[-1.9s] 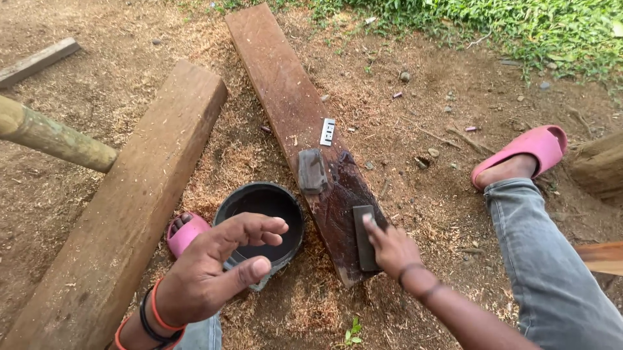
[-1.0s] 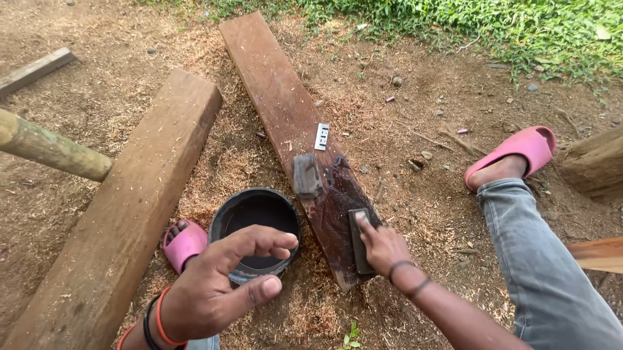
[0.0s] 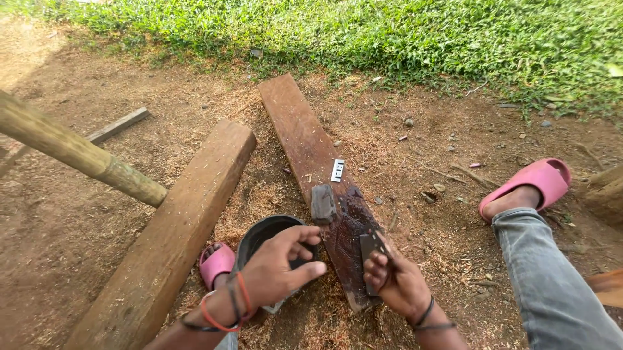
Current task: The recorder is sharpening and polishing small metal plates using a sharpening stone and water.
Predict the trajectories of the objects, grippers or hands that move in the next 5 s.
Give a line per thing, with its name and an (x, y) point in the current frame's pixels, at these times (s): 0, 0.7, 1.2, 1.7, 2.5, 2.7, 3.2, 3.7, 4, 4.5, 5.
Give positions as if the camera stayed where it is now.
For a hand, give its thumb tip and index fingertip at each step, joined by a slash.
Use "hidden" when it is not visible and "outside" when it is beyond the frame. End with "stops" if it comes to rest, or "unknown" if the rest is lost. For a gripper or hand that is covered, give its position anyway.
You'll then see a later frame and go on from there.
small slotted metal blade: (382, 249) (357, 283) (366, 297) (367, 298) (365, 304) (365, 304) (366, 313) stops
left hand: (321, 266)/(316, 231) (340, 280)/(329, 281) (344, 298)/(351, 286) (345, 300)/(354, 289) (345, 304)/(349, 284) (344, 304)/(348, 285) (343, 317)/(352, 293) (342, 326)/(355, 295) (342, 326)/(353, 295) (340, 320)/(355, 297) (340, 319)/(353, 294)
right hand: (389, 248)/(374, 232) (373, 296)/(355, 290) (380, 301)/(363, 302) (379, 300)/(362, 302) (371, 309)/(355, 309) (370, 311)/(354, 309) (372, 317)/(357, 315) (381, 316)/(365, 311) (382, 315)/(366, 310) (380, 315)/(363, 316) (373, 313)/(359, 317)

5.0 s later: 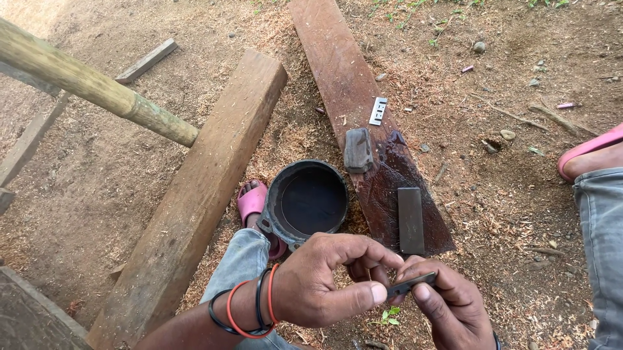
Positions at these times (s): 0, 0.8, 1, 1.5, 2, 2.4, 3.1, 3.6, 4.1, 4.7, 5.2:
small slotted metal blade: (409, 285) (313, 209) (305, 210) (327, 207) (361, 215) (435, 258) (445, 194) (440, 259) (437, 209) (436, 246) (435, 250)
left hand: (379, 295)/(397, 266) (312, 213)/(307, 196) (306, 215)/(301, 198) (300, 197)/(293, 187) (288, 196)/(291, 188) (303, 201)/(307, 192) stops
right hand: (420, 284)/(402, 284) (309, 236)/(322, 182) (300, 235)/(307, 184) (325, 222)/(332, 188) (353, 233)/(376, 203) (427, 271)/(456, 251) (434, 206)/(465, 193) (432, 269)/(458, 261) (429, 221)/(452, 213) (431, 250)/(450, 238) (427, 255)/(444, 238)

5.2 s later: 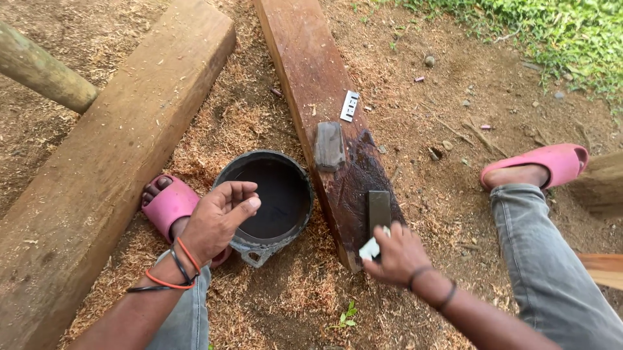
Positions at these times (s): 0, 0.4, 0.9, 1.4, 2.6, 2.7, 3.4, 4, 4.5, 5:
small slotted metal blade: (373, 247) (372, 249) (372, 212) (379, 215) (375, 252) (373, 246) (381, 247) (381, 206) (377, 216) (375, 254)
left hand: (255, 202)/(256, 189) (255, 203)/(257, 189) (260, 207)/(262, 193) (262, 207)/(264, 192) (258, 207)/(261, 192) (258, 207)/(261, 192) (259, 208)/(262, 192) (267, 213)/(270, 197) (269, 214)/(272, 196) (260, 210)/(263, 194)
right hand: (367, 252)/(380, 236) (367, 252)/(381, 238) (367, 227)/(383, 216) (377, 232)/(392, 224) (370, 265)/(383, 254) (370, 251)/(381, 239) (374, 250)/(388, 239) (376, 215)/(392, 210) (373, 232)/(386, 223) (373, 260)/(380, 246)

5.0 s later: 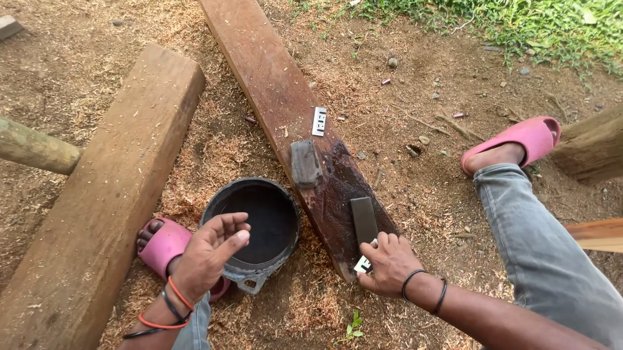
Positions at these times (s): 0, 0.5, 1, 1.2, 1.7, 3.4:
small slotted metal blade: (366, 261) (355, 236) (360, 218) (369, 248) (357, 218) (367, 201)
left hand: (242, 234)/(245, 217) (244, 235)/(248, 219) (249, 236)/(252, 218) (242, 235)/(245, 218) (247, 236)/(250, 219) (245, 231)/(243, 200)
right hand: (364, 267)/(370, 252) (353, 246)/(363, 233) (357, 227)/(369, 216) (366, 253)/(378, 242) (356, 233)/(367, 220) (363, 202)/(377, 197)

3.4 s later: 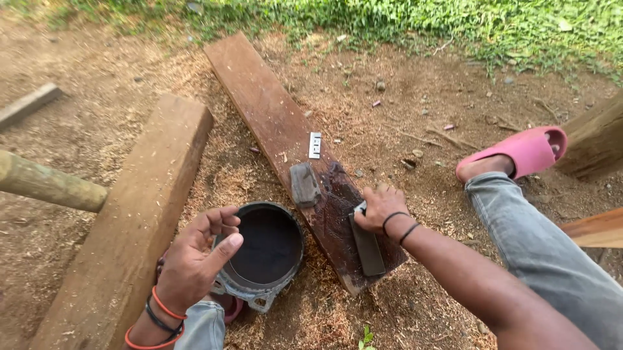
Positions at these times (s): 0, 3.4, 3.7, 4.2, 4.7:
small slotted metal blade: (361, 208) (444, 309) (371, 220) (365, 239) (357, 236)
left hand: (238, 242)/(236, 214) (427, 319)/(440, 277) (365, 235)/(359, 199) (254, 231)/(244, 231) (271, 246)/(265, 257)

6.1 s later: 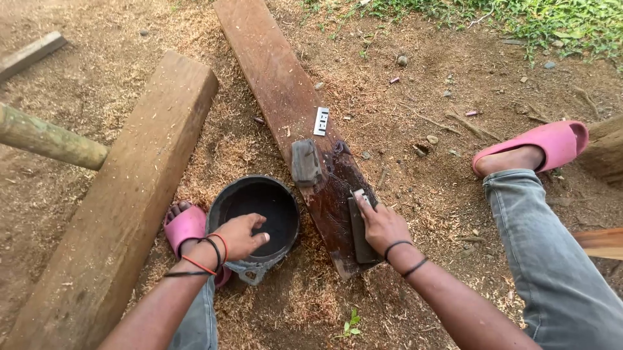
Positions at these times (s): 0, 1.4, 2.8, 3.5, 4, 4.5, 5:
small slotted metal blade: (362, 201) (367, 223) (365, 245) (374, 240) (372, 227) (367, 205) (370, 236)
left hand: (265, 237)/(261, 218) (267, 238)/(265, 219) (264, 241)/(262, 222) (267, 243)/(266, 224) (270, 242)/(269, 224) (277, 244)/(276, 226) (281, 243)/(280, 225)
right hand: (374, 228)/(361, 208) (376, 247)/(363, 227) (370, 250)/(356, 233) (380, 249)/(368, 231) (377, 243)/(368, 225) (371, 223)/(363, 206) (375, 246)/(367, 231)

